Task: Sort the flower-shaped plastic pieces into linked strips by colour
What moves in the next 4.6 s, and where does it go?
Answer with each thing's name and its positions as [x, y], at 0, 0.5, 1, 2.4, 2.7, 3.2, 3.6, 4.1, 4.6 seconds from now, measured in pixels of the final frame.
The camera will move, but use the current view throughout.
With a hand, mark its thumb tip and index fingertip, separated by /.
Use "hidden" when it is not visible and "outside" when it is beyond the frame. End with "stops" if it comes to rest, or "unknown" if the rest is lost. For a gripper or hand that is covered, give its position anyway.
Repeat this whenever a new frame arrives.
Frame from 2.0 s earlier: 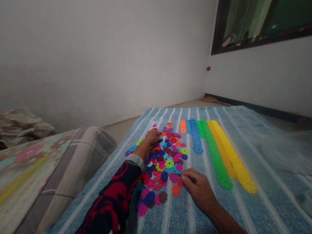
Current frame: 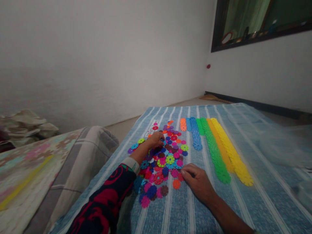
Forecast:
blue flower-shaped plastic piece: [163, 141] [164, 140] [182, 132] [189, 158] [185, 164] [187, 141] [187, 128] stops
left hand: [162, 145]/[163, 143] [162, 143]/[159, 142] [181, 134]/[180, 133] [188, 164]/[188, 163] [185, 168]/[186, 165] [171, 150]/[173, 150] [165, 148]/[168, 147] stops
right hand: [182, 171]/[182, 179] [183, 168]/[183, 176] [189, 160]/[188, 170] [188, 159]/[187, 163] [186, 163]/[185, 166] [191, 142]/[188, 143] [191, 127]/[190, 129] [192, 127]/[191, 129] [174, 152]/[172, 154]

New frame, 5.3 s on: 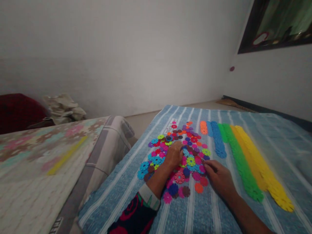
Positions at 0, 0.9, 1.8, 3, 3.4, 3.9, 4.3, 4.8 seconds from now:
blue flower-shaped plastic piece: hidden hidden hidden hidden [193, 141] [219, 148] hidden hidden
left hand: [181, 151]/[186, 149] [171, 147]/[176, 141] [170, 138]/[175, 136] unknown
right hand: [205, 165]/[202, 164] [205, 164]/[202, 164] [205, 163]/[201, 164] [206, 161]/[201, 161] [213, 177]/[206, 179] [219, 184]/[217, 187] [220, 187]/[215, 188] [221, 188]/[217, 188]

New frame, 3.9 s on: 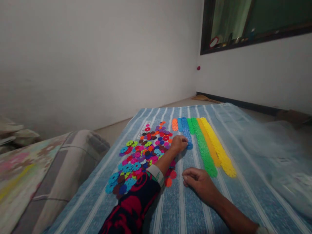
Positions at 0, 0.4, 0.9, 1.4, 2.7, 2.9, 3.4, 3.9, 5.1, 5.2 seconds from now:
left hand: [186, 144]/[188, 143] [173, 145]/[175, 146] [122, 163]/[125, 162] [116, 166]/[119, 166] [154, 167]/[158, 163] [144, 163]/[149, 161] [155, 167]/[160, 160] [161, 172]/[165, 164] [159, 173]/[160, 166] [156, 170]/[157, 164]

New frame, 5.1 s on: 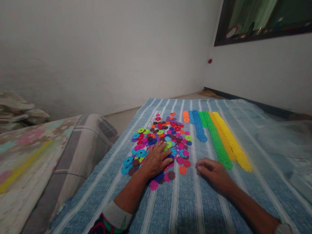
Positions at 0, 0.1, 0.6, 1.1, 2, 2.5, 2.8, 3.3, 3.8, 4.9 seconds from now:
blue flower-shaped plastic piece: [136, 136] [136, 136] [136, 136] [136, 136] [136, 136] [138, 139] stops
left hand: [170, 160]/[171, 153] [167, 156]/[168, 151] [147, 148]/[146, 145] [162, 152]/[162, 145] [130, 142]/[133, 137] [137, 142]/[141, 139] [135, 141]/[138, 141] stops
right hand: [198, 168]/[196, 170] [198, 168]/[196, 170] [197, 168]/[196, 170] [198, 170]/[196, 170] [198, 171]/[196, 171] [198, 172]/[197, 171] [189, 169]/[187, 168] [134, 180]/[133, 175] [147, 165]/[147, 160] [161, 176]/[160, 174]

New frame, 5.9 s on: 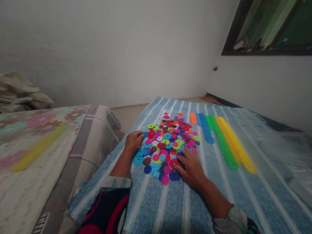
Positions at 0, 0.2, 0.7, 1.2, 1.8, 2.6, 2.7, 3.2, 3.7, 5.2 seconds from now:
blue flower-shaped plastic piece: [145, 135] [144, 134] [144, 134] [145, 134] [146, 134] [159, 137] [163, 140] [177, 150] [192, 144] [214, 137]
left hand: [143, 135]/[145, 134] [143, 135]/[144, 134] [143, 135]/[144, 135] [143, 135]/[145, 135] [145, 135]/[146, 135] [158, 137]/[159, 136] [162, 139]/[163, 139] [176, 149]/[177, 151] [162, 137]/[163, 140] [155, 135]/[155, 137]
right hand: [174, 166]/[175, 159] [174, 163]/[175, 158] [180, 157]/[180, 158] [180, 157]/[177, 160] [178, 159]/[175, 160] [181, 155]/[177, 159] [182, 154]/[177, 156] [182, 151]/[178, 147] [195, 145]/[193, 144] [220, 138]/[218, 139]

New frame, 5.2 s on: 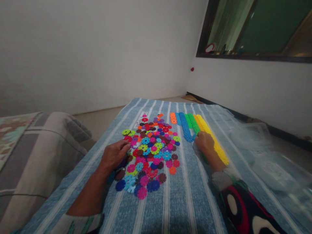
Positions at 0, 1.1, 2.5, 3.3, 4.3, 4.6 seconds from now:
blue flower-shaped plastic piece: [195, 137] [194, 138] [189, 133] hidden hidden hidden
left hand: [130, 145]/[132, 146] [131, 146]/[132, 148] [131, 147]/[132, 148] [132, 147]/[134, 148] [126, 146]/[128, 147] [118, 147]/[119, 148]
right hand: [200, 138]/[198, 138] [199, 136]/[197, 136] [189, 134]/[187, 129] [185, 133]/[187, 129] [190, 145]/[188, 145] [187, 146]/[188, 148]

